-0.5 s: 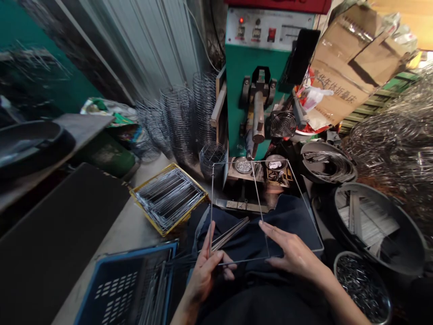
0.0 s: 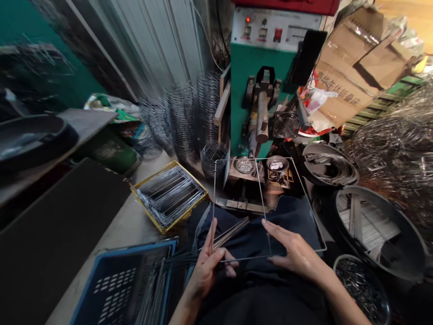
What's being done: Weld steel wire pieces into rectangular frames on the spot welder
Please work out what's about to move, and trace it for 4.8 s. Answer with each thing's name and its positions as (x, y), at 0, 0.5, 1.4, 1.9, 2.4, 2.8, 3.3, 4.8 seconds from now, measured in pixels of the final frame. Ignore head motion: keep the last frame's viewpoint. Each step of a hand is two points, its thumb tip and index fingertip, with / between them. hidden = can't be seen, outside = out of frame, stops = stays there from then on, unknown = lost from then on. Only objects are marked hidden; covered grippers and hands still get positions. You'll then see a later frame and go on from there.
rectangular wire frame with crossbar: (264, 210) (263, 208) (250, 138) (248, 135) (246, 137) (250, 182) (251, 183) outside
left hand: (223, 247)/(212, 225) (224, 244)/(213, 222) (223, 162)/(214, 152) (224, 160)/(216, 150) (225, 164)/(216, 154) (209, 184)/(212, 178) (213, 185)/(213, 182) (253, 194)/(252, 194)
right hand: (276, 257)/(263, 222) (275, 252)/(263, 220) (261, 159)/(264, 148) (261, 156)/(264, 147) (284, 149)/(282, 153) (303, 219)/(298, 217) (279, 207)/(275, 207) (357, 277)/(357, 277)

